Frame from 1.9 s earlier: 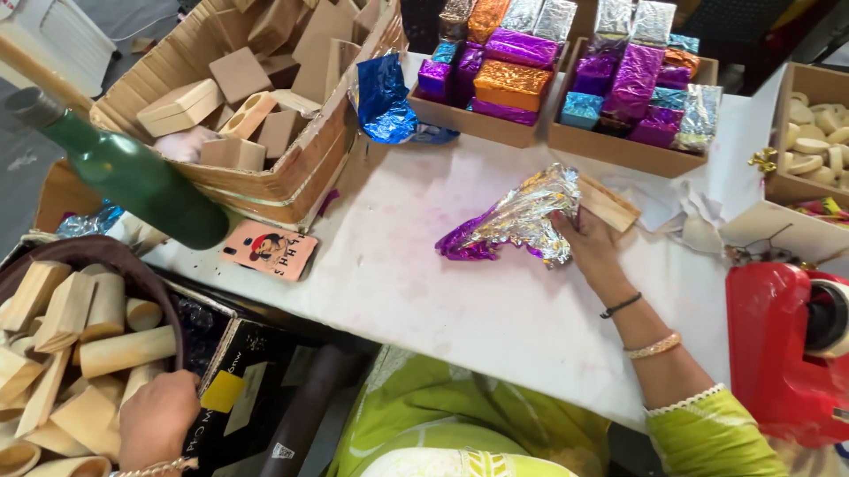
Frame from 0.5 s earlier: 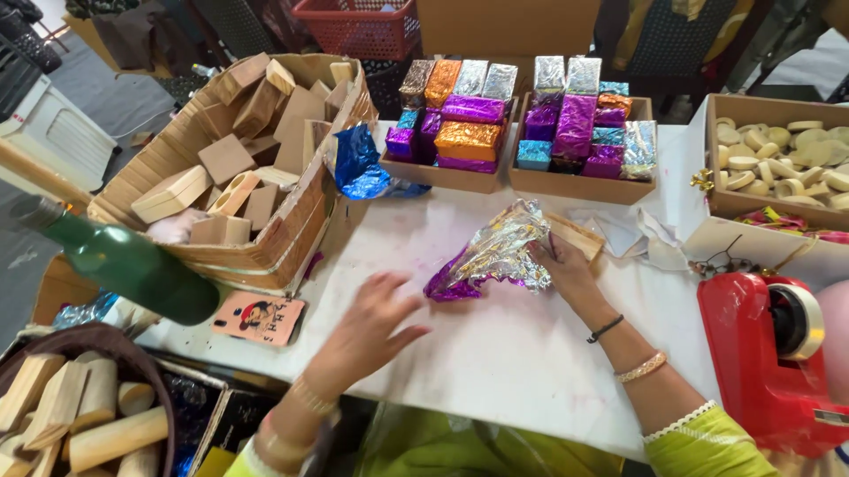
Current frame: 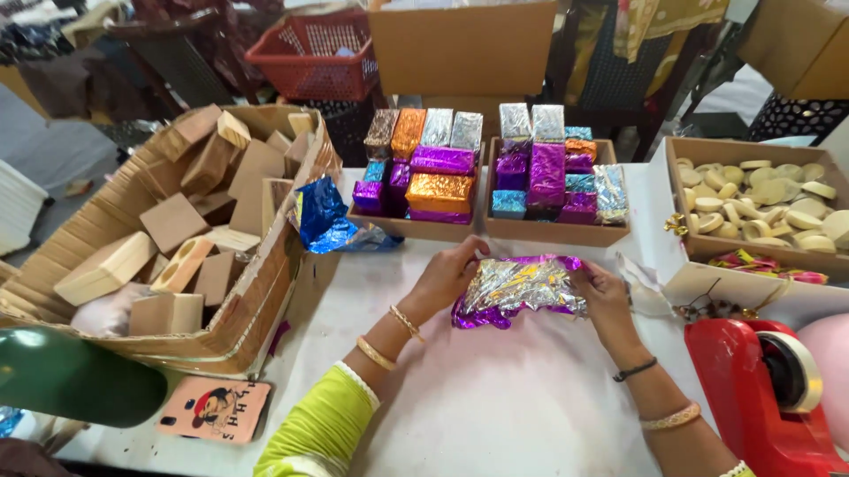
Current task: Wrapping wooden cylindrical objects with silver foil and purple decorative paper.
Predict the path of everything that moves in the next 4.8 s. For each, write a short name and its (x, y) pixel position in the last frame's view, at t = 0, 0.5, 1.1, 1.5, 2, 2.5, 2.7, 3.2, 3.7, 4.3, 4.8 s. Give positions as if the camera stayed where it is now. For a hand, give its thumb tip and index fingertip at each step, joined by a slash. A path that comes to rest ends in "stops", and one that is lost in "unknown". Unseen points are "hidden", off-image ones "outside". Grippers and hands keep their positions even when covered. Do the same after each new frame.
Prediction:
purple and silver foil sheet: (521, 289) (526, 281) (510, 277) (504, 269) (538, 261) (528, 261) (522, 270) (522, 275) (518, 273) (519, 294) (534, 342)
left hand: (478, 262)/(485, 249) (475, 255)/(490, 256) (470, 259)/(489, 247) (454, 246)/(469, 241) (517, 289)/(516, 266) (499, 269)/(495, 263) (493, 263)/(489, 258) (491, 256)/(494, 253) (487, 253)/(484, 254) (505, 272)/(501, 255) (509, 279)/(508, 263)
right hand: (575, 269)/(566, 266) (598, 257)/(603, 250) (525, 309)/(530, 303) (540, 299)/(536, 292) (556, 284)/(552, 279) (556, 279)/(558, 270) (558, 276)/(562, 269) (559, 271)/(569, 269) (562, 268)/(574, 270) (545, 280)/(550, 264) (526, 293)/(523, 295)

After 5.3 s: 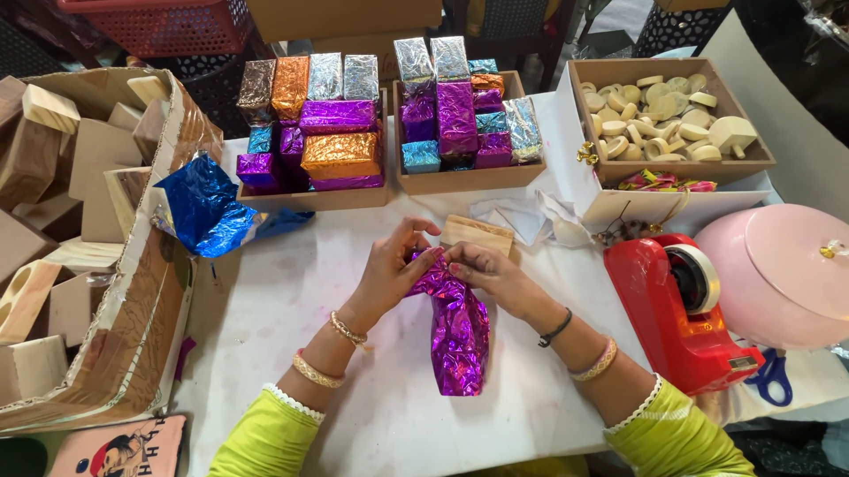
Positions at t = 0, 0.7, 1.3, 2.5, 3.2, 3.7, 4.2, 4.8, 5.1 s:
purple and silver foil sheet: (455, 318) (476, 318) (473, 313) (465, 309) (459, 304) (455, 297) (448, 314) (450, 311) (458, 307)
left hand: (438, 251)/(434, 232) (450, 268)/(446, 240) (440, 269)/(445, 237) (436, 257)/(434, 224) (428, 245)/(433, 223) (423, 238)/(427, 225) (444, 255)/(449, 238) (430, 239)/(427, 234) (422, 233)/(420, 232)
right hand: (451, 268)/(441, 267) (458, 260)/(454, 263) (459, 259)/(457, 250) (469, 246)/(465, 235) (473, 243)/(474, 240) (484, 234)/(491, 239) (467, 252)/(465, 256) (471, 243)/(475, 248) (485, 232)/(487, 239)

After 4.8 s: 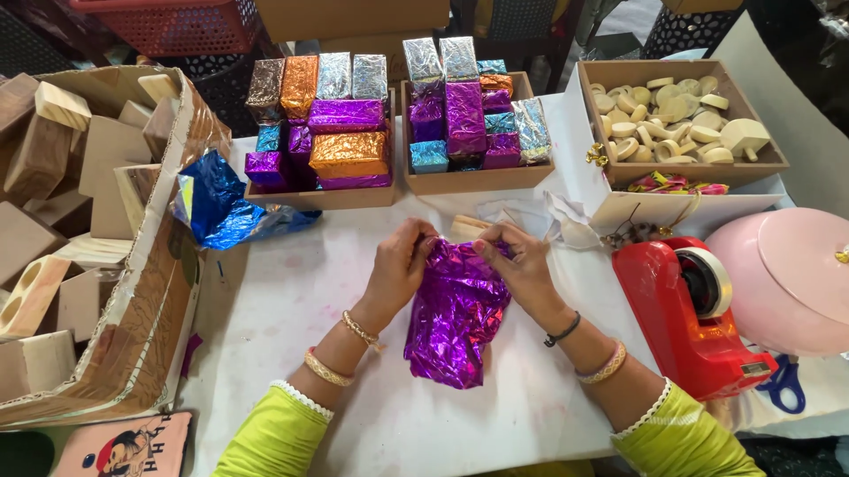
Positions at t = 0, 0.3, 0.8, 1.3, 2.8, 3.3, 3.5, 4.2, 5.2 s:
purple and silver foil sheet: (454, 311) (462, 308) (479, 309) (477, 316) (477, 303) (473, 314) (480, 306) (479, 330) (481, 341)
left hand: (435, 240)/(432, 235) (427, 234)/(425, 233) (443, 251)/(436, 215) (449, 255)/(451, 232) (412, 236)/(407, 222) (450, 242)/(443, 235) (442, 235)/(429, 239) (451, 245)/(445, 238) (468, 255)/(463, 250)
right hand: (476, 245)/(480, 249) (490, 233)/(491, 240) (493, 223)/(495, 226) (488, 227)/(490, 228) (502, 224)/(505, 223) (478, 260)/(478, 228) (490, 245)/(491, 233) (476, 262)/(478, 253) (469, 276)/(482, 269)

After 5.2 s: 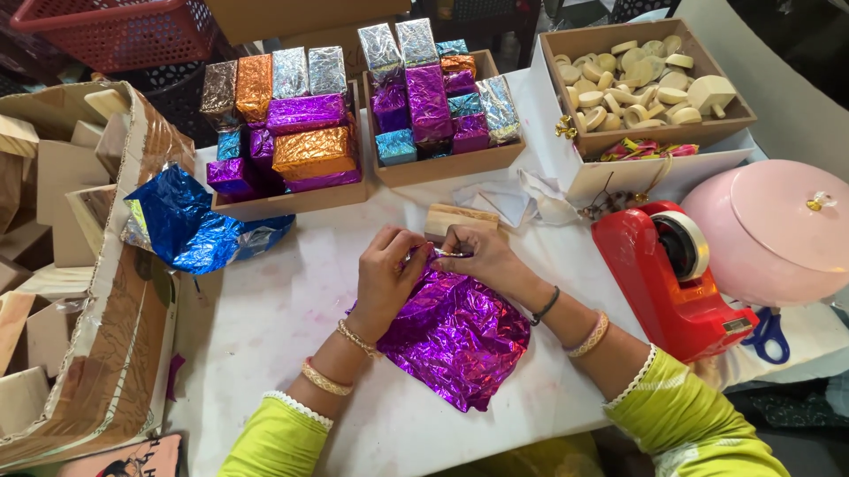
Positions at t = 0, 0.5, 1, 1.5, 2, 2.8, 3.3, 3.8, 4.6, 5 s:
purple and silver foil sheet: (451, 331) (444, 335) (427, 301) (423, 268) (428, 248) (409, 236) (415, 234) (411, 235) (429, 218) (425, 214)
left hand: (427, 248)/(422, 243) (429, 245)/(423, 242) (389, 221)/(389, 216) (349, 203)/(352, 200) (330, 191)/(332, 184) (455, 290)/(448, 227) (403, 271)/(389, 205) (376, 253)/(367, 230) (354, 215)/(347, 206) (336, 201)/(336, 191)
right hand: (437, 267)/(449, 259) (436, 276)/(445, 265) (450, 253)/(445, 247) (464, 221)/(466, 218) (481, 207)/(482, 193) (440, 264)/(444, 252) (446, 296)/(452, 279) (446, 301)/(450, 290) (503, 181)/(507, 179) (503, 178)/(506, 182)

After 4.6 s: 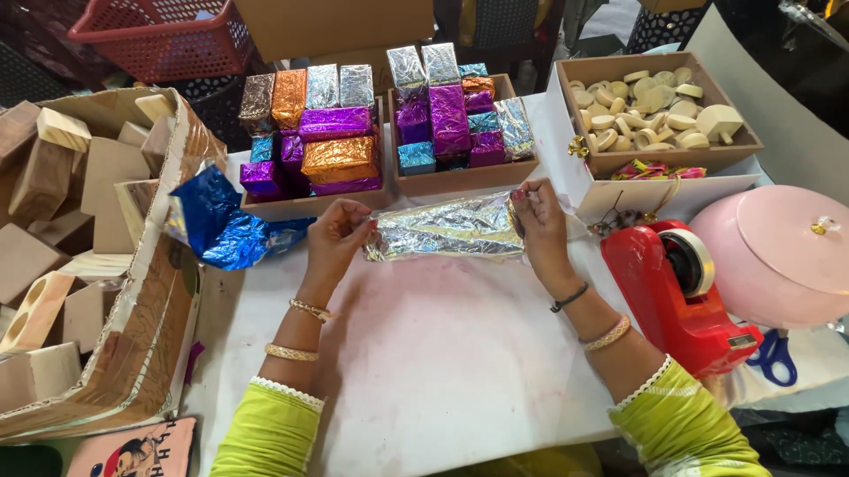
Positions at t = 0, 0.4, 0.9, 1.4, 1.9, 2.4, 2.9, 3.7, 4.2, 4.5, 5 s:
purple and silver foil sheet: (444, 228) (441, 224) (445, 251) (460, 308) (459, 318) (462, 323) (468, 325) (446, 298) (427, 276) (428, 275) (430, 285)
left hand: (373, 222)/(367, 213) (358, 208)/(358, 198) (357, 211)/(360, 198) (425, 255)/(426, 243) (432, 264)/(423, 233) (435, 267)/(431, 237) (446, 274)/(444, 243) (391, 228)/(390, 227) (351, 219)/(343, 217) (419, 254)/(418, 236) (455, 293)/(449, 239)
right hand: (516, 196)/(520, 194) (516, 194)/(519, 197) (525, 190)/(529, 189) (464, 248)/(467, 236) (453, 248)/(451, 244) (445, 264)/(443, 249) (459, 243)/(465, 243) (457, 273)/(448, 241) (467, 255)/(466, 230) (462, 259)/(462, 233) (491, 214)/(495, 205)

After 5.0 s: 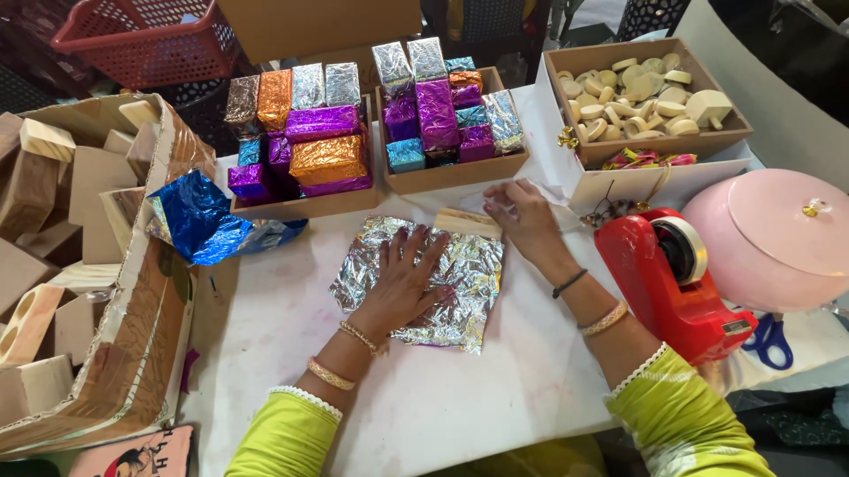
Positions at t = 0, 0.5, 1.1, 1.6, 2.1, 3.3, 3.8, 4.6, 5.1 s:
purple and silver foil sheet: (424, 282) (420, 283) (419, 284) (426, 277) (426, 277) (426, 277) (426, 277) (441, 267) (428, 270)
light wooden rectangular block: (468, 224) (465, 230) (463, 235) (452, 231) (446, 272) (444, 257) (431, 267) stops
left hand: (451, 289)/(444, 235) (451, 290)/(447, 251) (450, 289)/(446, 253) (415, 244)/(422, 238) (456, 283)/(437, 226) (444, 254)/(439, 243) (433, 256)/(417, 240) (387, 243)/(368, 233) (372, 223)/(362, 208)
right hand: (485, 209)/(488, 199) (471, 243)/(479, 215) (470, 256)/(474, 221) (473, 239)/(473, 206) (463, 269)/(441, 248) (458, 243)/(451, 211) (483, 242)/(479, 213) (514, 240)/(486, 216) (490, 283)/(479, 271)

